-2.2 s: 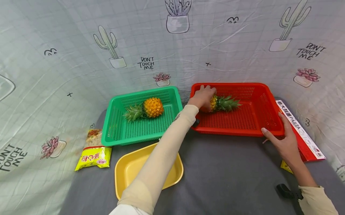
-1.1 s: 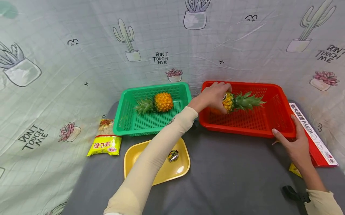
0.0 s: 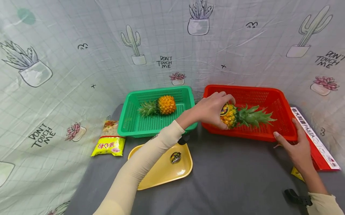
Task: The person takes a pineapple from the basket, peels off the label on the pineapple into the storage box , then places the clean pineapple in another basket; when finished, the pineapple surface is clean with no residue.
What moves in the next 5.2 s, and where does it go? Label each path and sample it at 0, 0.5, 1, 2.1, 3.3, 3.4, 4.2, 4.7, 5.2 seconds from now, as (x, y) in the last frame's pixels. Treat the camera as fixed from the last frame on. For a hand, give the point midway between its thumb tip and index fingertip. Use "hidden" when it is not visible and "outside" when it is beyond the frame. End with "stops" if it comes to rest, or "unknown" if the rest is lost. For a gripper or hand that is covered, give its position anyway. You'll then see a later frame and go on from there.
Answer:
pineapple with green leafy crown: (236, 116) (236, 129) (237, 143) (235, 159) (234, 160) stops
round black and gold label: (224, 110) (223, 122) (224, 136) (227, 153) (224, 152) stops
left hand: (231, 117) (231, 130) (231, 143) (232, 160) (228, 159) stops
right hand: (286, 127) (285, 127) (284, 127) (286, 127) (287, 127) (285, 126) (260, 133) (238, 149) (230, 156)

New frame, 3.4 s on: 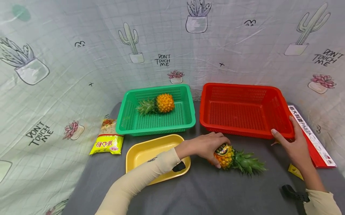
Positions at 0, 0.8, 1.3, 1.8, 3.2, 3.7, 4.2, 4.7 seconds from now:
left hand: (225, 156) (225, 157) (224, 157) (224, 157) (224, 145) (222, 144) (222, 143) (218, 141)
right hand: (283, 124) (258, 131) (235, 147) (228, 154) stops

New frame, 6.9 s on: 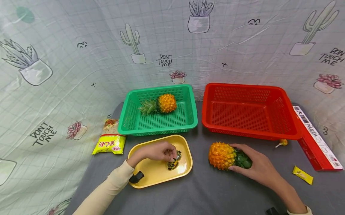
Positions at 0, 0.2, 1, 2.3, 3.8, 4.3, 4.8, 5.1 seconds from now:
left hand: (172, 160) (171, 162) (168, 162) (194, 153) (230, 157) stops
right hand: (229, 156) (230, 156) (230, 156) (229, 156) (232, 157) (233, 157) (241, 150) (255, 142)

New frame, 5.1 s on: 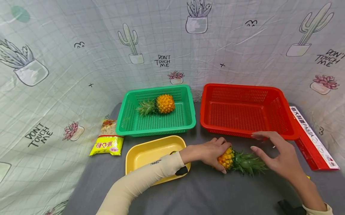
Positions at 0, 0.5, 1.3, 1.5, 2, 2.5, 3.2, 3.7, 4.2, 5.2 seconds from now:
pineapple with green leafy crown: (231, 159) (232, 160) (232, 159) (232, 159) (231, 160) (228, 156) (203, 127) (173, 109) (167, 112) (159, 120)
left hand: (229, 159) (229, 160) (229, 160) (229, 160) (229, 161) (225, 156) (199, 128) (170, 111) (163, 112) (156, 119)
right hand: (253, 142) (290, 121) (285, 125) stops

